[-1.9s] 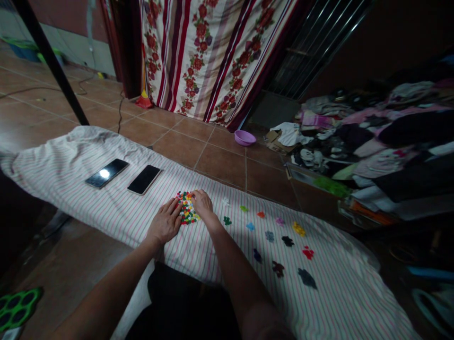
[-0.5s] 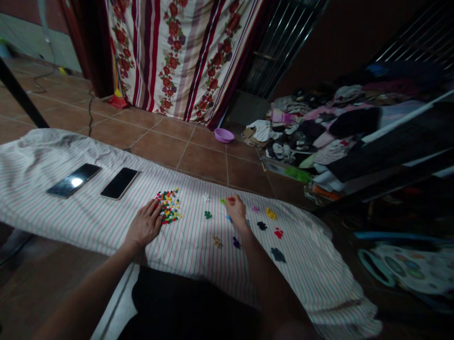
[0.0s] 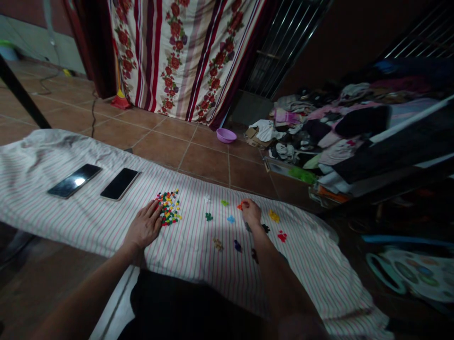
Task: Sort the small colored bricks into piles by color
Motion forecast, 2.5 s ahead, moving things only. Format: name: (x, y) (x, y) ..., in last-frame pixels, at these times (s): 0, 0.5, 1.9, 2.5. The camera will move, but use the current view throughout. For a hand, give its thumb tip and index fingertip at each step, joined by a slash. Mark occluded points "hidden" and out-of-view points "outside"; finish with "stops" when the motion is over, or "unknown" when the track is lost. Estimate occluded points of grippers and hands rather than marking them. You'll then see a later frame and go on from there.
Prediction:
small gray brick: hidden hidden (174, 195) (191, 201)
right hand: (244, 205)/(241, 203) (243, 205)/(238, 204) (176, 197)/(175, 196) (193, 205)/(189, 202)

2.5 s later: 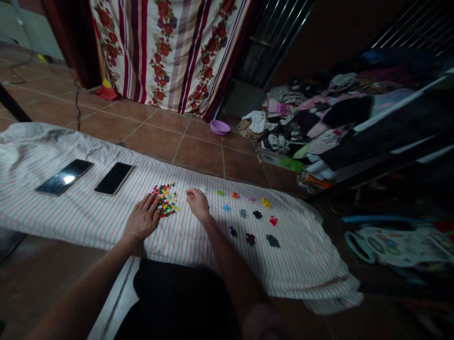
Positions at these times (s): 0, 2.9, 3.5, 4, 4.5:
small gray brick: (187, 193) (275, 241) hidden hidden hidden
right hand: (190, 197)/(186, 194) (278, 246)/(275, 241) (212, 216)/(207, 211) (176, 205)/(172, 201) (176, 203)/(172, 201)

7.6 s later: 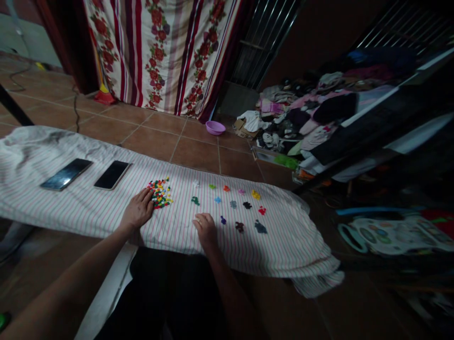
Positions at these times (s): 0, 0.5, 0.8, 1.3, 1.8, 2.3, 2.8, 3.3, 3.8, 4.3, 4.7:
bunch of tan bricks: (200, 218) (200, 218) (200, 218) (200, 218) (200, 218) (190, 228) (192, 229) (194, 226) (199, 229) (200, 226) hidden
left hand: (153, 202)/(154, 192) (153, 203)/(154, 193) (152, 203)/(155, 195) (152, 204)/(155, 199) (152, 205)/(155, 198) (149, 202)/(154, 195) (151, 203)/(158, 195) (189, 224)/(193, 221) (196, 225)/(197, 217) stops
right hand: (196, 220)/(193, 218) (186, 225)/(184, 222) (186, 224)/(185, 223) (188, 223)/(186, 223) (199, 222)/(197, 213) (199, 226)/(194, 219) (202, 226)/(195, 221) (199, 223)/(193, 217) (219, 221)/(215, 215) (217, 222)/(213, 219) (213, 226)/(211, 220)

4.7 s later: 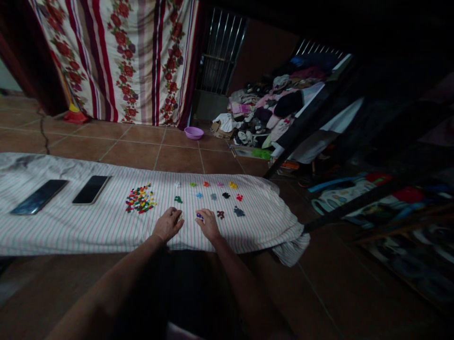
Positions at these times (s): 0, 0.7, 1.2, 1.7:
right hand: (197, 219)/(194, 214) (199, 220)/(195, 213) (196, 218)/(192, 213) (219, 216)/(216, 213)

